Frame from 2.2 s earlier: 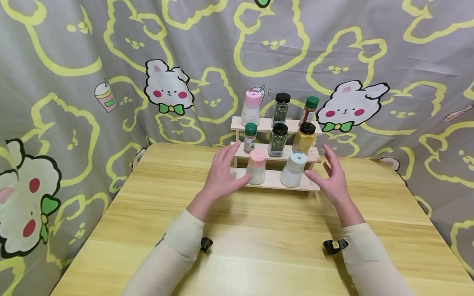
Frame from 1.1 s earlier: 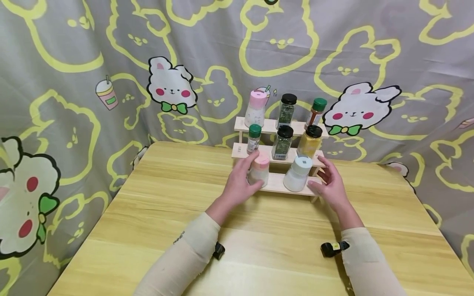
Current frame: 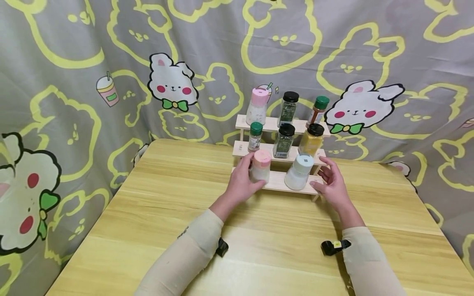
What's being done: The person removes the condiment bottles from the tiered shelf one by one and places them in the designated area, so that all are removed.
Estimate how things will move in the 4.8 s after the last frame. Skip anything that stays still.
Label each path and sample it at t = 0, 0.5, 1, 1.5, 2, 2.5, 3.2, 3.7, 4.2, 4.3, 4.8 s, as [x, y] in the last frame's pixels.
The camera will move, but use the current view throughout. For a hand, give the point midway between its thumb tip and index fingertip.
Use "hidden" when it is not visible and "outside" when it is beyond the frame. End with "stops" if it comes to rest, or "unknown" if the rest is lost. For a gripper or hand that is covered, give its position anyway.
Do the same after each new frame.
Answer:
small glass shaker with salmon-pink lid: [261, 166] [260, 167] [258, 165] [249, 163] [236, 156] [223, 148] [213, 145] stops
left hand: [262, 167] [262, 167] [259, 167] [250, 163] [236, 156] [222, 148] [212, 145] stops

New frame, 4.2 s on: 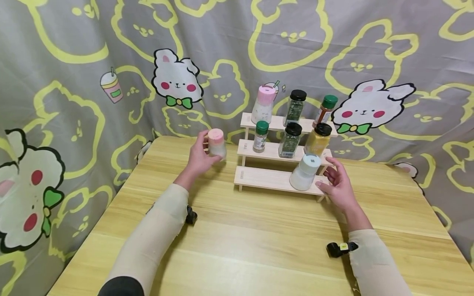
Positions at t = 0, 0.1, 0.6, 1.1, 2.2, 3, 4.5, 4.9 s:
left hand: [216, 144] [216, 144] [218, 143] [219, 143] [218, 144] [216, 144] [217, 152] [225, 153]

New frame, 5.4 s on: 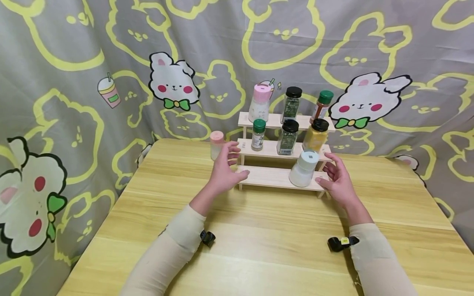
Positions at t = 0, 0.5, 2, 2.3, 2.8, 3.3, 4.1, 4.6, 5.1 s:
left hand: [244, 158] [258, 161] [287, 166] [293, 167] [302, 167] [306, 166] [307, 166] [306, 168] [304, 170]

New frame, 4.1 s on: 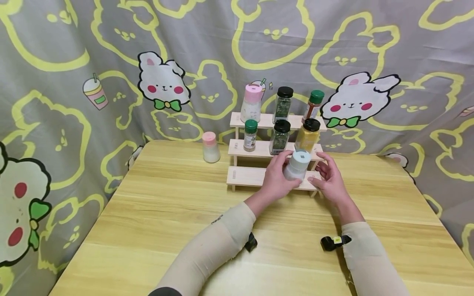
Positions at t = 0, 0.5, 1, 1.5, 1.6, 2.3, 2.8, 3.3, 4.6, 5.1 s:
glass shaker with pale blue lid: [298, 168] [297, 168] [294, 169] [290, 170] [288, 171] [274, 169] [257, 167] [239, 162] [199, 152] [192, 151]
left hand: [299, 166] [298, 168] [296, 170] [291, 171] [290, 170] [275, 169] [258, 167] [239, 162] [198, 153] [191, 151]

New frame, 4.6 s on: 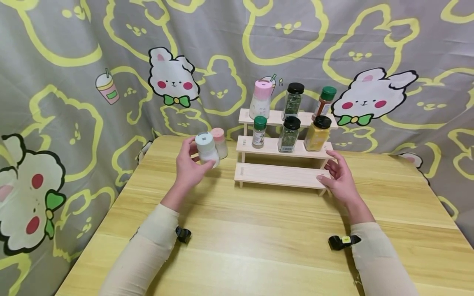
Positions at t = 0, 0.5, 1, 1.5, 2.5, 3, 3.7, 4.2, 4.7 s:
glass shaker with pale blue lid: [207, 149] [201, 147] [196, 145] stops
left hand: [206, 149] [199, 147] [195, 145] [192, 144] [191, 143] [191, 143] [191, 142] [189, 140] [188, 138]

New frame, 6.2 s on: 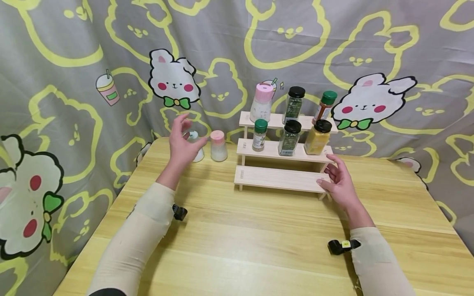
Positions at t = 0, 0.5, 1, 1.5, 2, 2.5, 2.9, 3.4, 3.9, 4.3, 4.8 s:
left hand: [198, 125] [216, 125] [234, 126] [247, 128] [257, 130] [261, 131] [261, 131] [261, 131] [261, 130] [260, 130] [255, 129]

